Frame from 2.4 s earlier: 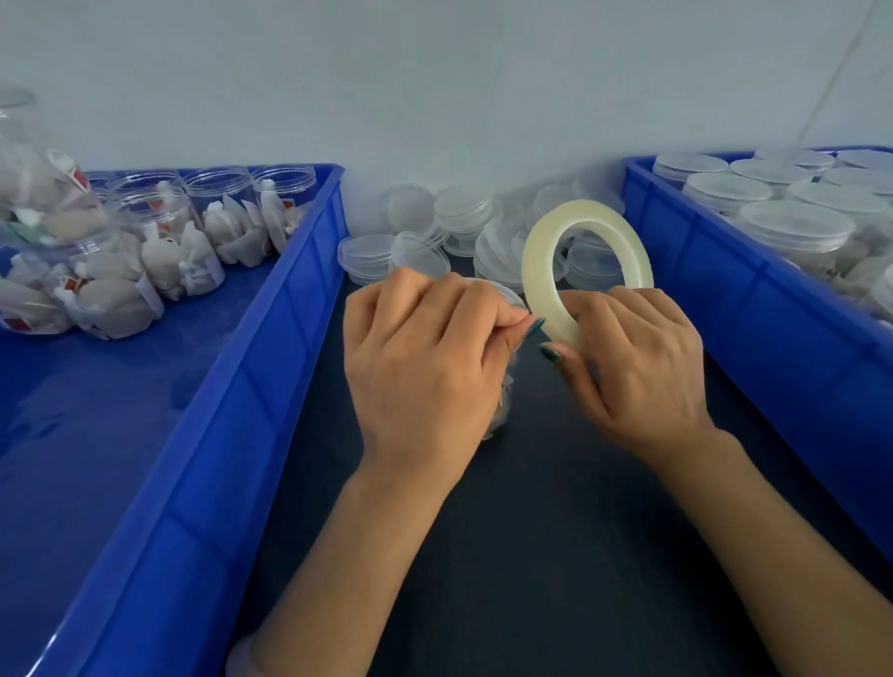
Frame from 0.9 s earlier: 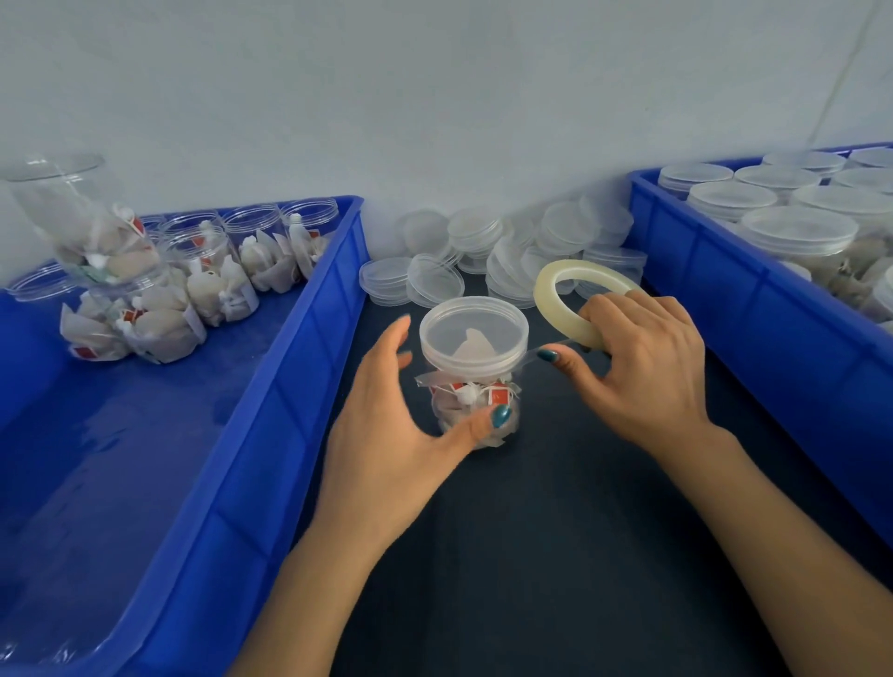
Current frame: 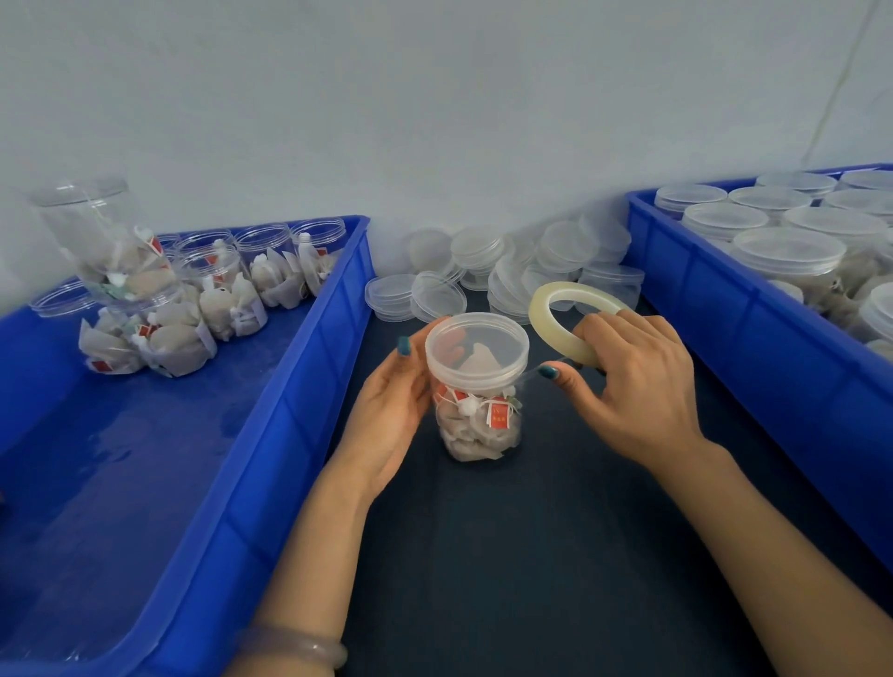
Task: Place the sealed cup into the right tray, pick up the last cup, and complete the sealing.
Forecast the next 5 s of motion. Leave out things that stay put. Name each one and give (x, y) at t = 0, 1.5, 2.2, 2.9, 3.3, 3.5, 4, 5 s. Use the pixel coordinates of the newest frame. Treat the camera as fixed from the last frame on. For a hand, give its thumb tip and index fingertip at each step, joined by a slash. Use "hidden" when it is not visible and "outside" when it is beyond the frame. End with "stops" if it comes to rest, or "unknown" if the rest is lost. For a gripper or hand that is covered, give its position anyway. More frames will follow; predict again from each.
clear lidded jar of tea bags: (477, 387) (496, 393) (492, 398) (490, 393) (493, 395) (492, 396) (498, 403) (498, 404)
roll of clear tape: (583, 325) (580, 320) (571, 330) (564, 338) (578, 314) (587, 320) (570, 328) (579, 330)
left hand: (421, 340)/(447, 326) (539, 389)/(524, 317) (545, 381)/(536, 327) (549, 397)/(519, 318) (546, 383)/(525, 314) (535, 396)/(535, 315) (514, 416)/(538, 320) (548, 392)/(511, 322)
right hand: (547, 349)/(582, 355) (545, 342)/(593, 351) (553, 347)/(578, 363) (545, 355)/(566, 365) (571, 345)/(580, 355) (566, 350)/(604, 360) (540, 366)/(589, 367) (568, 357)/(603, 366)

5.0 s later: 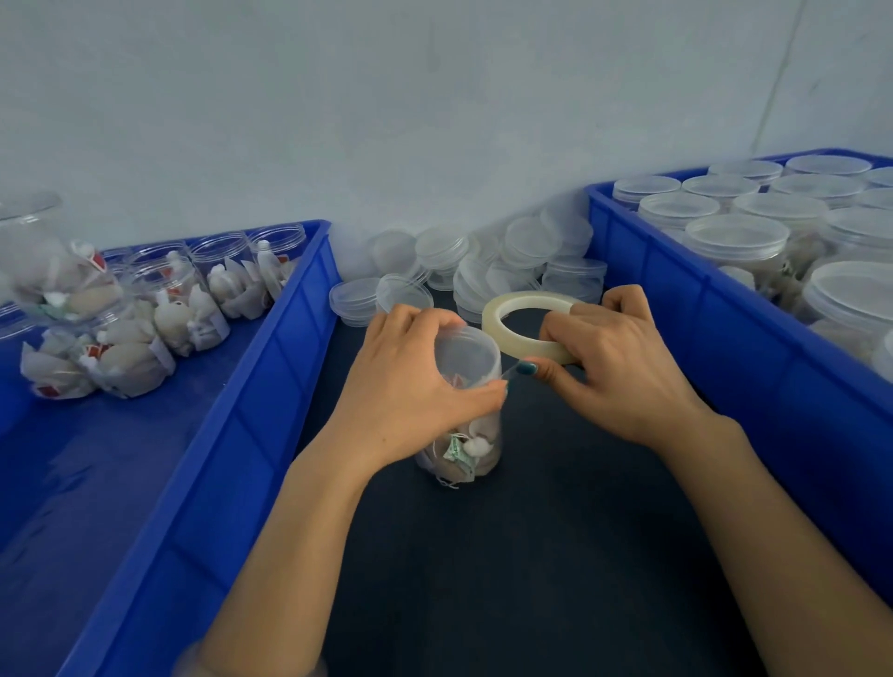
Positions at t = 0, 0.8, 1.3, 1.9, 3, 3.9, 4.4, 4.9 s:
roll of clear tape: (536, 327) (554, 325) (531, 321) (530, 331) (512, 343) (514, 341) (519, 351) (520, 352)
left hand: (505, 391)/(469, 322) (475, 415)/(480, 319) (468, 430)/(487, 331) (519, 387)/(479, 327) (506, 392)/(497, 329) (515, 351)/(505, 358) (522, 358)/(525, 338) (547, 381)/(477, 328)
right hand: (525, 355)/(562, 361) (531, 349)/(582, 353) (506, 346)/(549, 351) (510, 349)/(538, 361) (503, 367)/(537, 377) (481, 384)/(521, 379) (487, 389)/(514, 375) (509, 382)/(519, 369)

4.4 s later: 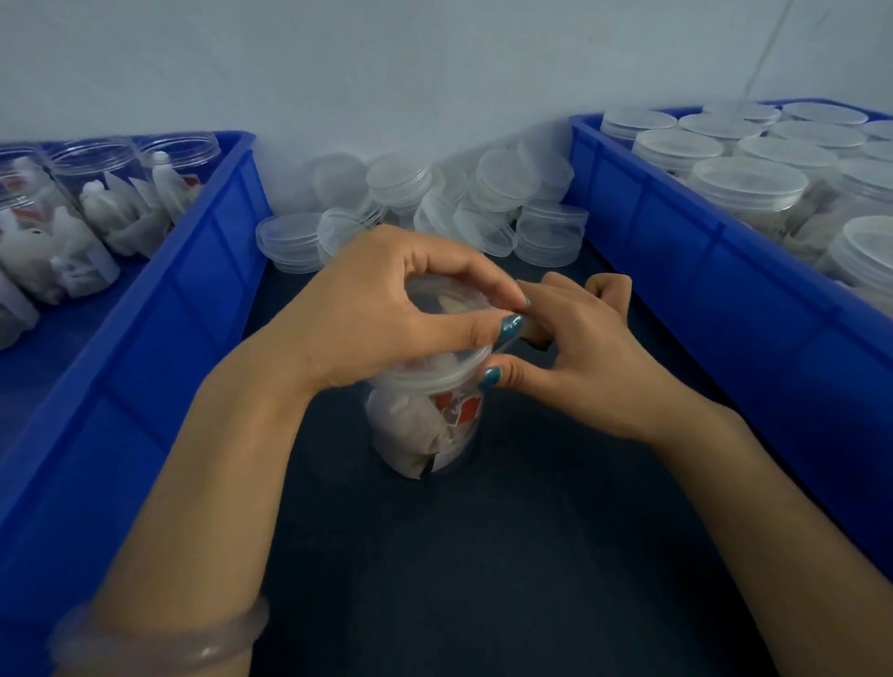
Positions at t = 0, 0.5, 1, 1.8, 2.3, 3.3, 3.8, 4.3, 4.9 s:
roll of clear tape: (508, 310) (508, 311) (514, 272) (516, 274) (513, 284) (523, 247) (521, 270) stops
left hand: (521, 321)/(520, 293) (558, 354)/(454, 279) (510, 365)/(469, 279) (524, 387)/(494, 305) (522, 371)/(480, 292) (535, 359)/(492, 289) (506, 379)/(493, 299) (535, 353)/(502, 298) (555, 359)/(503, 295)
right hand: (471, 361)/(495, 339) (496, 351)/(502, 332) (494, 320)/(517, 317) (498, 327)/(513, 317) (489, 323)/(500, 319) (499, 319)/(527, 313) (504, 323)/(543, 335) (506, 317)/(541, 323) (517, 300)/(525, 320)

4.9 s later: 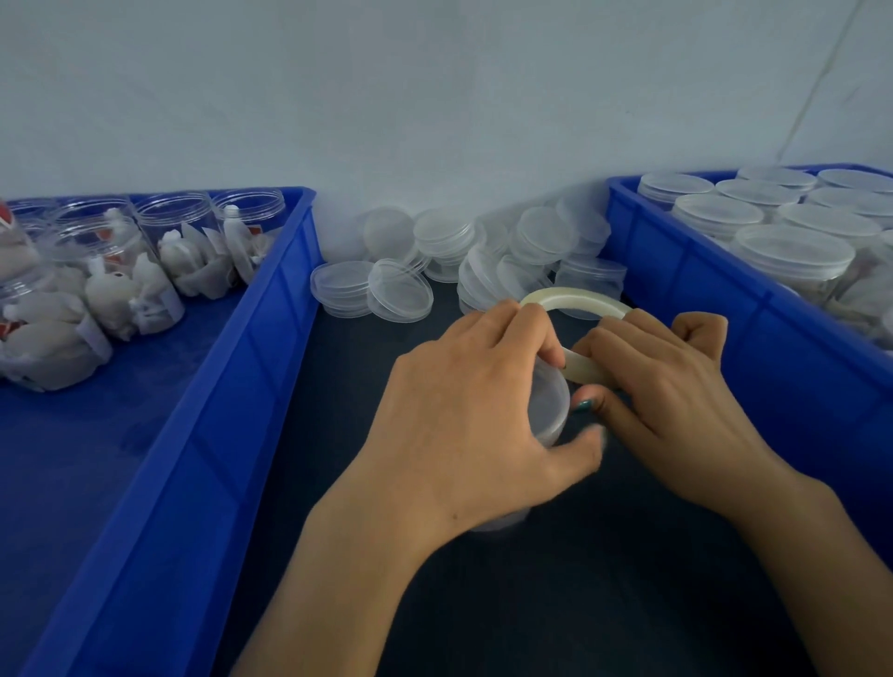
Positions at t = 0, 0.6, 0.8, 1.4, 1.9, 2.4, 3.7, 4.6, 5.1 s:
clear lidded jar of tea bags: (500, 441) (498, 441) (498, 442) (499, 442) (497, 443) (500, 436) (521, 451) (520, 447) (523, 442)
roll of clear tape: (578, 336) (579, 333) (577, 326) (562, 330) (611, 316) (602, 312) (583, 369) (593, 386) (593, 386)
left hand: (625, 430)/(568, 363) (592, 411)/(563, 364) (590, 409)/(561, 363) (588, 412)/(559, 365) (585, 413)/(557, 364) (583, 406)/(560, 315) (614, 427)/(586, 396) (609, 375)/(584, 371) (543, 331)/(549, 312)
right hand: (583, 368)/(580, 381) (584, 351)/(581, 380) (587, 344)/(576, 372) (581, 355)/(560, 381) (595, 353)/(599, 371) (584, 349)/(594, 365) (551, 381)/(553, 384) (602, 421)/(618, 383) (487, 491)/(562, 352)

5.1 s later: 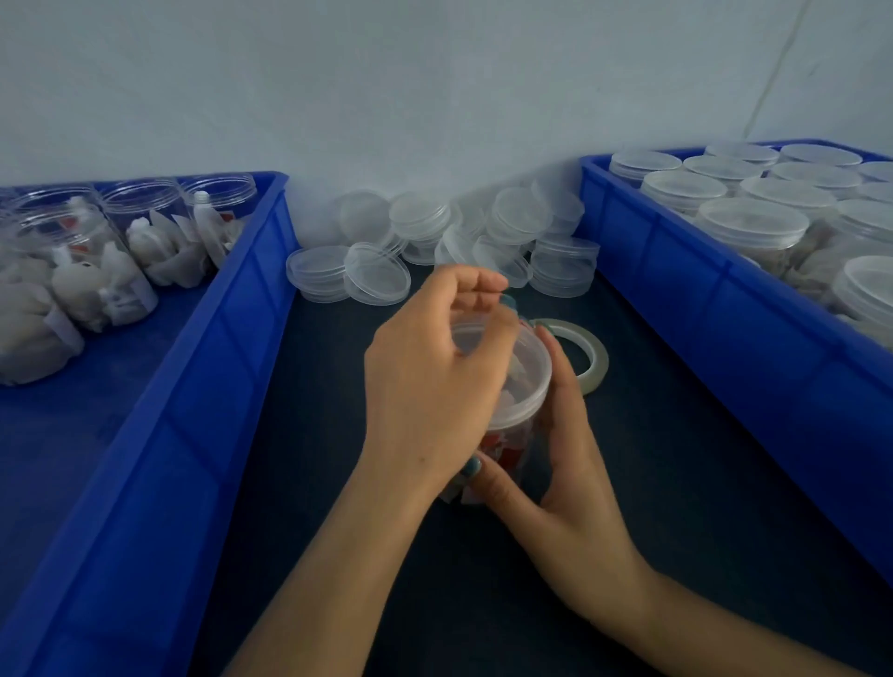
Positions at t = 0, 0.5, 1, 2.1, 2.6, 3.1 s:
clear lidded jar of tea bags: (491, 409) (497, 404) (518, 406) hidden hidden (883, 185)
left hand: (508, 302)/(514, 284) (405, 309)/(478, 311) (434, 330)/(506, 330) unknown
right hand: (457, 455)/(528, 323) (463, 466)/(540, 300) (480, 448)/(540, 306) unknown

